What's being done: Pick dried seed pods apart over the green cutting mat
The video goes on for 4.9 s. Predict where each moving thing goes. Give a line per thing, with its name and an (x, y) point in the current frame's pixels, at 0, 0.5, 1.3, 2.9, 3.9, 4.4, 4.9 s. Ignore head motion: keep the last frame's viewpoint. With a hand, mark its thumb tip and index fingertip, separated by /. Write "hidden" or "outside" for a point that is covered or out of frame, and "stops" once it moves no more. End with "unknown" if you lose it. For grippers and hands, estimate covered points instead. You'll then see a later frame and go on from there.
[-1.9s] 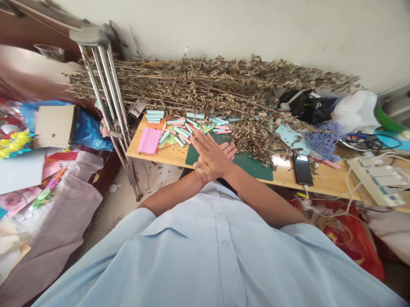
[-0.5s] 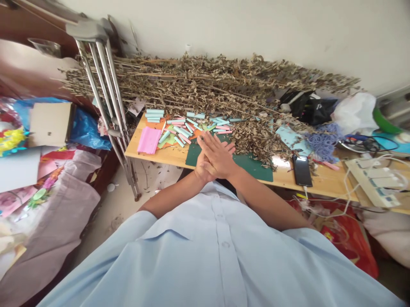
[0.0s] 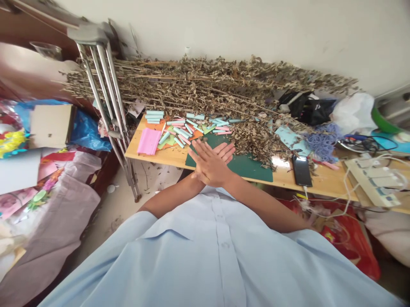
small dried seed pod clump: hidden hidden (211, 162) (219, 148) stops
left hand: (204, 148)/(224, 139) (208, 145)/(227, 142) (202, 142)/(220, 142) (196, 147)/(196, 151) (198, 151)/(198, 152) (204, 162)/(204, 153) (206, 154)/(205, 153)
right hand: (194, 171)/(191, 143) (198, 164)/(195, 136) (213, 165)/(209, 154) (260, 257)/(198, 245) unknown

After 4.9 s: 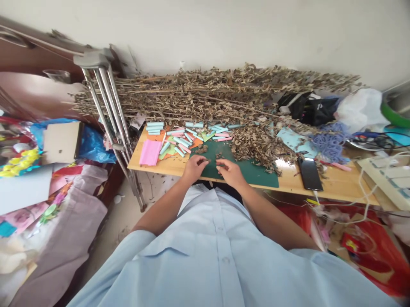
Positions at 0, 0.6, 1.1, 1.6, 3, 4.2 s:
small dried seed pod clump: (201, 161) (209, 164) (211, 167) (202, 159) (204, 160) hidden
right hand: (217, 167)/(215, 162) (213, 165)/(211, 164) (213, 166)/(212, 166) (216, 159)/(219, 161) (208, 160)/(203, 160) (211, 158)/(210, 159)

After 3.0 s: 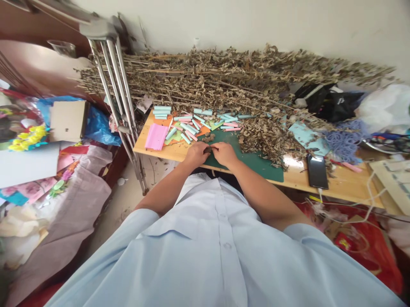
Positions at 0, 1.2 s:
left hand: (208, 153)/(210, 151) (212, 144)/(212, 142)

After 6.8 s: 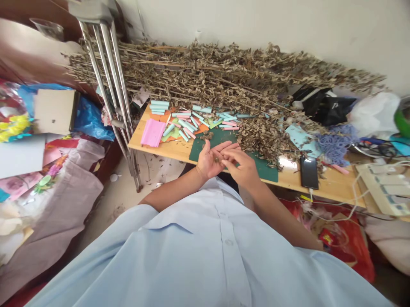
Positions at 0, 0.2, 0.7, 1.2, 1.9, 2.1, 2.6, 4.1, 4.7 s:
small dried seed pod clump: (217, 158) (217, 159) (231, 149) (227, 148) (224, 147) (224, 147) (224, 147) hidden hidden
left hand: (208, 140)/(231, 141) (209, 141)/(231, 142) (207, 145)/(225, 148) (194, 148)/(204, 151) (191, 120)/(204, 128) (207, 123)/(216, 132) (205, 151)/(208, 146) (204, 148)/(207, 144) (206, 147)/(210, 145)
right hand: (226, 160)/(222, 153) (221, 164)/(215, 156) (230, 152)/(231, 140) (227, 152)/(227, 142) (232, 160)/(230, 155) (232, 161)/(230, 156) (227, 158)/(224, 153) (209, 147)/(208, 145) (207, 146)/(209, 144)

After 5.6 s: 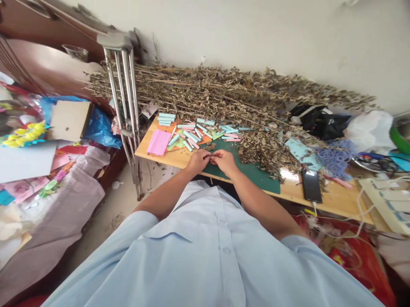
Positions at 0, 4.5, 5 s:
left hand: (208, 157)/(212, 156) (217, 157)/(213, 144) unknown
right hand: (210, 158)/(212, 156) (198, 181)/(199, 154) unknown

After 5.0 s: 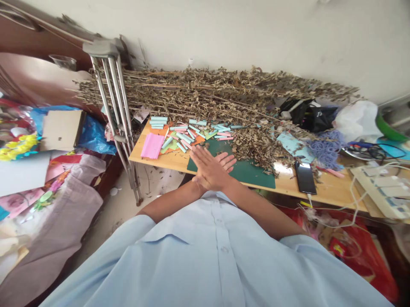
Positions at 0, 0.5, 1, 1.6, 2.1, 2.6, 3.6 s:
small dried seed pod clump: hidden hidden (214, 171) (231, 157) (221, 155) (215, 157) (208, 161)

